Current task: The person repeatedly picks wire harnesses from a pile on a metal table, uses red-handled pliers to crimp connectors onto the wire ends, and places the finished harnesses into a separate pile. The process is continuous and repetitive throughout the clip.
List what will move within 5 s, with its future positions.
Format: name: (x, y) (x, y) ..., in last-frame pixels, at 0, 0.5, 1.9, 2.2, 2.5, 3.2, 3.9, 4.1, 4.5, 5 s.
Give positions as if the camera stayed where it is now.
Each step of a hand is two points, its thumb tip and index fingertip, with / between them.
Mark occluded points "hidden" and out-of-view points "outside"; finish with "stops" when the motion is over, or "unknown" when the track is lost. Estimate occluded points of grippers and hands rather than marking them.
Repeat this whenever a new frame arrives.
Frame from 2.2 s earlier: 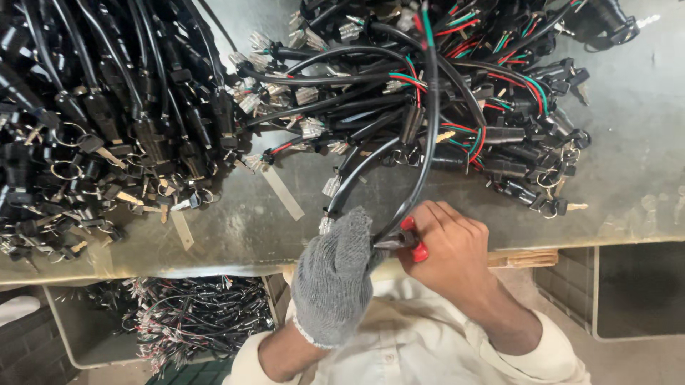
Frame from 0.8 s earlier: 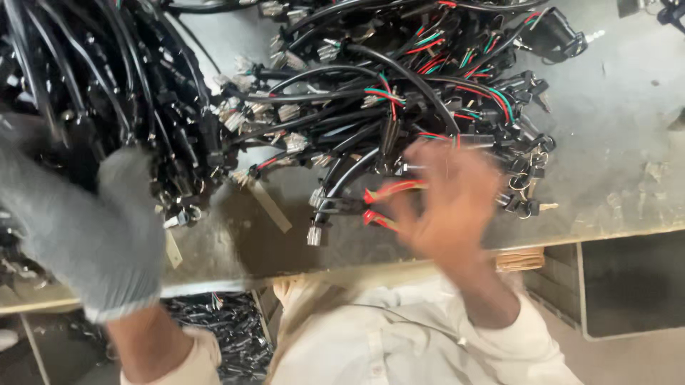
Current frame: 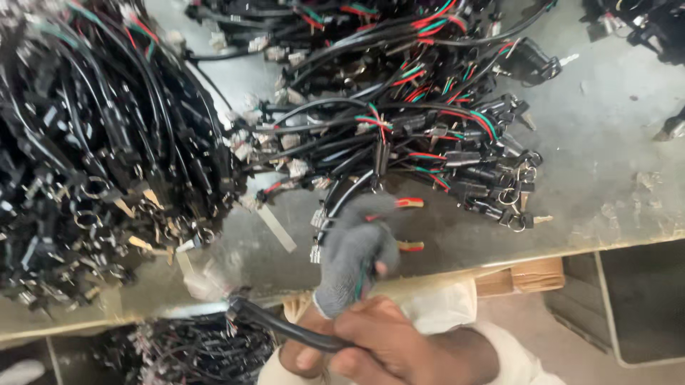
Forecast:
red-handled pliers: (405, 222) (405, 222) (405, 222) (405, 222) (405, 222) (405, 222) (376, 221) (420, 225) (395, 246) (399, 256)
black wire harness with key switch: (319, 340) (343, 263) (295, 257) (293, 230) (297, 224) (307, 259) (389, 187) (435, 190) (434, 204) (418, 192)
left hand: (373, 233)/(388, 212) (338, 276)/(358, 252) (365, 259)/(325, 207) (376, 263)/(354, 206) (381, 256)/(354, 209) (386, 286)/(388, 273) (372, 267)/(363, 241) (382, 274)/(375, 248) (394, 290)/(365, 230) (385, 283)/(357, 227)
right hand: (378, 333)/(361, 332) (379, 280)/(392, 267) (400, 249)/(392, 220) (411, 255)/(390, 228) (395, 251)/(385, 242) (406, 283)/(396, 258) (391, 240)/(397, 211) (423, 239)/(412, 214) (392, 252)/(391, 233) (397, 265)/(394, 241)

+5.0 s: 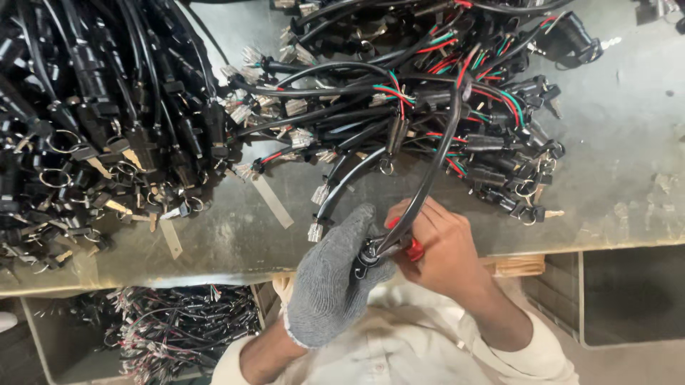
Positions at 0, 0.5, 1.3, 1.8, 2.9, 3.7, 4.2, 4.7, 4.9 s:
red-handled pliers: (407, 244) (409, 245) (387, 247) (403, 203) hidden (413, 203) stops
black wire harness with key switch: (433, 176) (430, 175) (460, 209) (183, 170) (123, 87) stops
black wire harness with key switch: (359, 65) (359, 65) (359, 65) (359, 65) (401, 160) (322, 272) (364, 264) (480, 325) (541, 245)
left hand: (387, 269)/(363, 209) (364, 252)/(363, 217) (389, 302)/(391, 228) (205, 230)/(172, 183) (372, 232)/(381, 205) (328, 238)/(337, 232) (334, 281)/(356, 260) (453, 350)/(456, 322) (394, 296)/(410, 269)
right hand: (397, 250)/(397, 225) (406, 245)/(414, 230) (392, 248)/(400, 228) (374, 224)/(407, 172) (413, 226)/(415, 176) (344, 291)/(360, 286) (379, 284)/(375, 270) outside/(601, 332) (606, 216)/(566, 197)

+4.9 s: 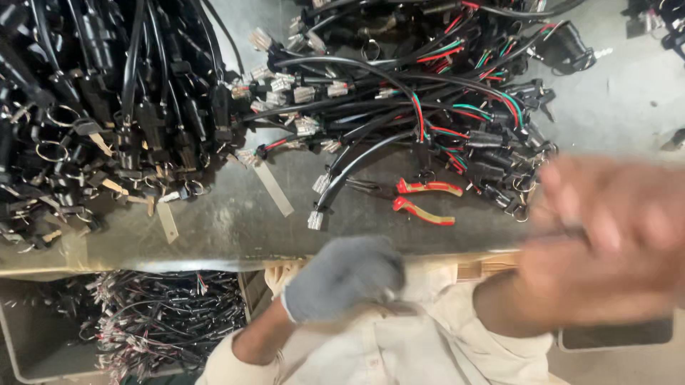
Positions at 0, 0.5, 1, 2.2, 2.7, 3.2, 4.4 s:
red-handled pliers: (410, 198) (410, 198) (410, 198) (410, 198) (410, 198) (410, 198) (392, 229)
black wire harness with key switch: (535, 237) (311, 244) (305, 193) (320, 168) (316, 183) (318, 155) (433, 183)
left hand: (393, 283)/(408, 258) (379, 247)/(367, 217) (377, 240)/(365, 198) (376, 228)/(350, 177) (384, 257)/(385, 234) (373, 239)/(379, 216) (373, 272)/(362, 199)
right hand: (598, 209)/(561, 191) (395, 244)/(390, 214) (405, 243)/(390, 214) (386, 233)/(376, 215) (381, 252)/(393, 238) (381, 245)/(385, 216) (371, 228)/(390, 213)

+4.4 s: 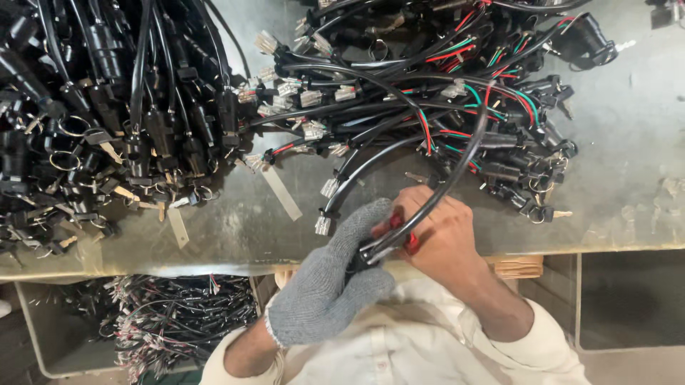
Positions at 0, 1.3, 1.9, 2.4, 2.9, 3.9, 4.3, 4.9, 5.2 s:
red-handled pliers: (402, 233) (399, 244) (397, 200) (415, 200) stops
black wire harness with key switch: (444, 187) (433, 177) (131, 113) (141, 57) stops
black wire harness with key switch: (385, 86) (385, 86) (385, 86) (479, 130) (345, 319) (521, 294) (347, 153) (295, 227) (289, 212)
left hand: (383, 279)/(371, 203) (381, 284)/(372, 220) (190, 175)/(116, 126) (440, 244)/(430, 176) (402, 235)/(411, 237) (471, 315)/(463, 279) (366, 223)/(371, 196) (386, 243)/(344, 175) (388, 234)/(347, 174)
right hand: (381, 231)/(400, 216) (388, 247)/(398, 229) (377, 202)/(412, 164) (452, 173)/(464, 180) (361, 344)/(344, 317) outside (373, 226)/(370, 180) (412, 240)/(390, 206) (410, 237)/(396, 203)

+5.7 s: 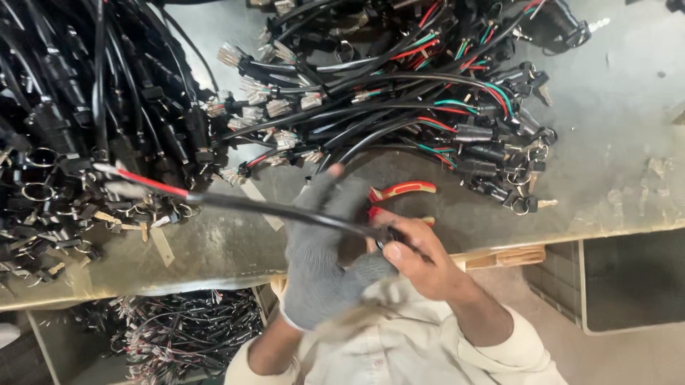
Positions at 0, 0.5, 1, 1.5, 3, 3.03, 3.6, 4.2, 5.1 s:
red-handled pliers: (387, 201) (387, 201) (387, 201) (436, 215) (389, 238) (389, 238) (402, 256) (402, 251) (388, 236)
black wire harness with key switch: (284, 212) (287, 299) (300, 145) (381, 157) (389, 161) (390, 162) (425, 173) (414, 165) (418, 154)
left hand: (390, 260)/(375, 211) (374, 307)/(380, 282) (337, 225)/(348, 199) (379, 259)/(354, 218) (372, 274)/(341, 218) (372, 275)/(341, 220) (381, 285)/(363, 236) (353, 274)/(359, 231) (363, 260)/(350, 210)
right hand: (387, 249)/(375, 244) (388, 290)/(370, 269) (359, 268)/(380, 207) (425, 218)/(409, 216) (384, 247)/(384, 220) (384, 248)/(380, 223) (381, 248)/(403, 236) (399, 256)/(407, 239) (377, 243)/(391, 222)

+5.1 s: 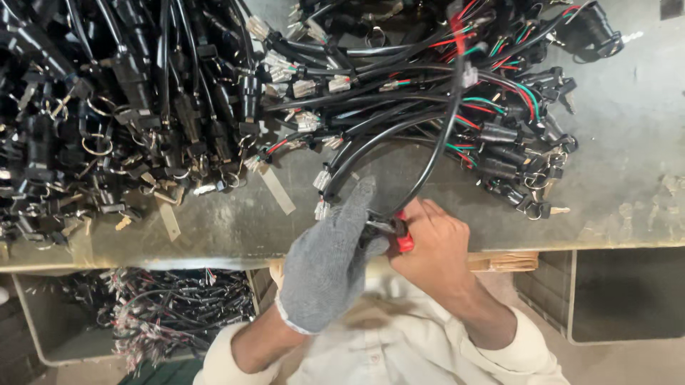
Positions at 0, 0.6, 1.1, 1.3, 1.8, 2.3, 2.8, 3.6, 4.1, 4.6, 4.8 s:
red-handled pliers: (398, 230) (415, 188) stops
black wire harness with key switch: hidden hidden (579, 234) (482, 277) (353, 226) (525, 326) (357, 129) (297, 184) (289, 227) (284, 261) (280, 294)
left hand: (374, 251)/(367, 200) (284, 273)/(263, 219) (443, 284)/(452, 250) (402, 255)/(407, 233) (350, 232)/(367, 221) (481, 329)/(481, 316) (367, 220)/(378, 197) (382, 236)/(359, 179) (374, 248)/(356, 224) (380, 265)/(365, 252) (384, 270)/(380, 254)
right hand: (386, 236)/(402, 217) (492, 67)/(500, 49) (584, 265)/(537, 259) (479, 308)/(443, 300) (384, 258)/(390, 251) outside/(604, 327) (390, 218)/(380, 179) (402, 235)/(391, 207) (389, 238)/(381, 207) (396, 243)/(388, 215) (394, 243)/(390, 216)

